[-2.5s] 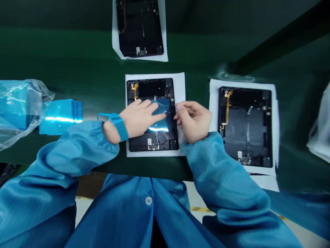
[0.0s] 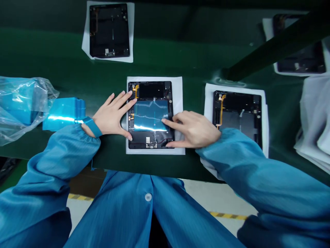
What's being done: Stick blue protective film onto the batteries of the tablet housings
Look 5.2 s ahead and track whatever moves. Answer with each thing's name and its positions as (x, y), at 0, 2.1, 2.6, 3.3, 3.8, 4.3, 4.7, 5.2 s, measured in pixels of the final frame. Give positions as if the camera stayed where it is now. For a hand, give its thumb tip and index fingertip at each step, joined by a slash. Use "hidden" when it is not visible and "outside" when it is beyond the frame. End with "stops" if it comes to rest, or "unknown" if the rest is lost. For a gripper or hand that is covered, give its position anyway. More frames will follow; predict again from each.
black tablet housing on white foam sheet: (151, 114) (170, 35) (152, 35) stops
black tablet housing on white foam sheet: (109, 30) (77, 33) (68, 26) (94, 71) (144, 123) (147, 121) stops
blue protective film: (151, 115) (170, 34) (152, 35) stops
blue protective film: hidden hidden hidden hidden (71, 116) (63, 126) (99, 146) (1, 97)
left hand: (132, 139)/(135, 99) (63, 48)/(58, 44) (59, 51)/(46, 39) (62, 91)/(59, 93) (80, 119)/(67, 119) (76, 127)/(73, 132) (102, 154)/(98, 157) outside
right hand: (166, 144)/(162, 120) (193, 38)/(195, 35) (132, 92)/(130, 86) (145, 87)/(124, 97) (161, 129)/(158, 128) (117, 158)/(121, 138) (100, 164)/(101, 148) (78, 209)/(90, 196)

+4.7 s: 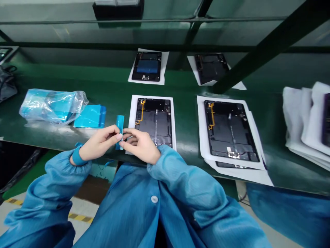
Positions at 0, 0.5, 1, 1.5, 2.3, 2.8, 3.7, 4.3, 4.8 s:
blue protective film: (120, 132) (68, 95) (86, 120) (135, 125) (155, 119) (160, 124) stops
pale blue backing sheet: hidden (83, 184) (100, 166) hidden hidden hidden hidden hidden hidden
left hand: (122, 136)/(118, 141) (66, 103)/(56, 107) (77, 128)/(74, 129) (140, 144)/(138, 143) (135, 120)/(135, 119) (138, 139)/(136, 135) (139, 136)/(137, 134) stops
right hand: (119, 145)/(119, 136) (98, 181)/(105, 179) (96, 168)/(99, 167) (143, 134)/(138, 135) (165, 118)/(168, 120) (168, 121)/(172, 123) (167, 122)/(170, 121) stops

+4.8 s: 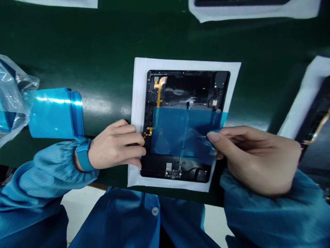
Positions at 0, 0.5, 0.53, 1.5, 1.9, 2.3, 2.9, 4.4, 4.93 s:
black tablet housing on white foam sheet: (183, 126) (183, 126) (183, 126) (183, 126) (183, 126) (183, 126) (183, 126) (217, 145) hidden
blue protective film: (186, 132) (186, 135) (187, 137) (204, 172) (187, 165) (188, 169) (201, 178) hidden hidden
left hand: (146, 163)/(142, 152) (147, 168)/(148, 151) (148, 166)/(150, 150) (159, 135)/(172, 115) (150, 164)/(151, 104) (150, 162)/(151, 103) (147, 163)/(151, 101) unknown
right hand: (206, 135)/(212, 134) (216, 134)/(228, 122) (220, 133)/(232, 123) (207, 149)/(199, 137) (159, 142)/(161, 112) (165, 150)/(171, 119) (167, 175)/(166, 141) (226, 142)/(213, 142) outside

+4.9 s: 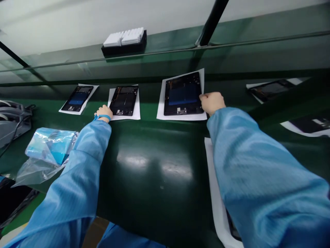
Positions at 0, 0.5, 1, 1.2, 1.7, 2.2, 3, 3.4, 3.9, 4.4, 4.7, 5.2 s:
black tablet housing on white foam sheet: (183, 94) (170, 104) stops
black tablet housing on white foam sheet: (124, 101) (121, 100) (116, 108) (122, 134) (135, 165) (147, 170) (151, 167) stops
blue protective film: (184, 94) (170, 104) stops
blue protective film: hidden hidden hidden hidden hidden hidden (81, 155) (106, 188) (85, 161) (64, 169) (70, 188) (123, 198)
pale blue backing sheet: hidden hidden hidden hidden hidden hidden hidden hidden (138, 175) (87, 228) hidden hidden
left hand: (112, 109)/(107, 108) (110, 106)/(105, 106) (99, 111)/(101, 113) (102, 140)/(101, 137) (107, 169)/(123, 167) (127, 155)/(124, 158) (86, 156)/(82, 161) (109, 191)/(103, 194) (66, 159)/(60, 165) (52, 172)/(46, 178) (67, 192)/(60, 200) (131, 225)/(124, 228)
right hand: (199, 96)/(197, 102) (170, 112)/(169, 105) (143, 117)/(138, 125) (139, 128)/(136, 132) (149, 167)/(150, 160) (156, 178)/(158, 160) (136, 187)/(139, 171) (97, 207)/(111, 184) (141, 196)/(148, 191) (83, 213)/(86, 212) (86, 240)/(89, 234) (130, 225)/(132, 231)

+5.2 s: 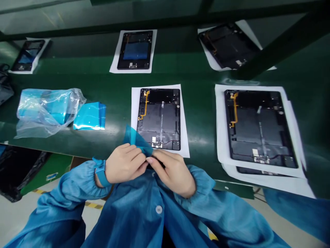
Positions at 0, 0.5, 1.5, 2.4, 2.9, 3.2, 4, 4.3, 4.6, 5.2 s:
blue protective film: (137, 141) (147, 148) (164, 113) (166, 122) (167, 122) (167, 122) (164, 121) stops
left hand: (147, 159)/(140, 163) (139, 147)/(139, 144) (138, 108)/(135, 113) (139, 132)/(140, 134) stops
right hand: (148, 157)/(148, 163) (158, 151)/(147, 145) (174, 112)/(181, 116) (173, 122)/(179, 121) (174, 122)/(179, 121) (173, 121)/(179, 121) (172, 120)/(178, 120) stops

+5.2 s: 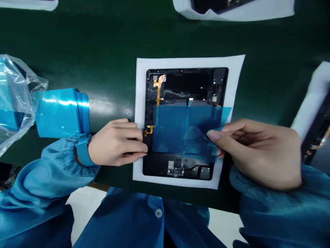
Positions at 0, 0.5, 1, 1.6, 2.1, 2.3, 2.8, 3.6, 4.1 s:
black tablet housing on white foam sheet: (183, 123) (183, 123) (183, 123) (183, 123) (183, 123) (183, 123) (183, 123) (183, 123) (169, 122)
blue protective film: (188, 130) (185, 129) (182, 129) (182, 132) (173, 130) (180, 129) (177, 131) (180, 129) (171, 122)
left hand: (145, 151)/(146, 150) (145, 151)/(146, 150) (157, 135)/(162, 127) (165, 129)/(177, 110) (155, 152)/(152, 103) (153, 150)/(153, 103) (148, 162)/(153, 102) (148, 163)/(151, 101) (187, 63)/(186, 50)
right hand: (205, 134)/(215, 136) (205, 135)/(214, 132) (238, 116)/(233, 123) (218, 131)/(211, 128) (156, 136)/(157, 108) (155, 162)/(154, 131) (164, 158)/(165, 126) (195, 174)/(194, 139) (218, 142)/(219, 122)

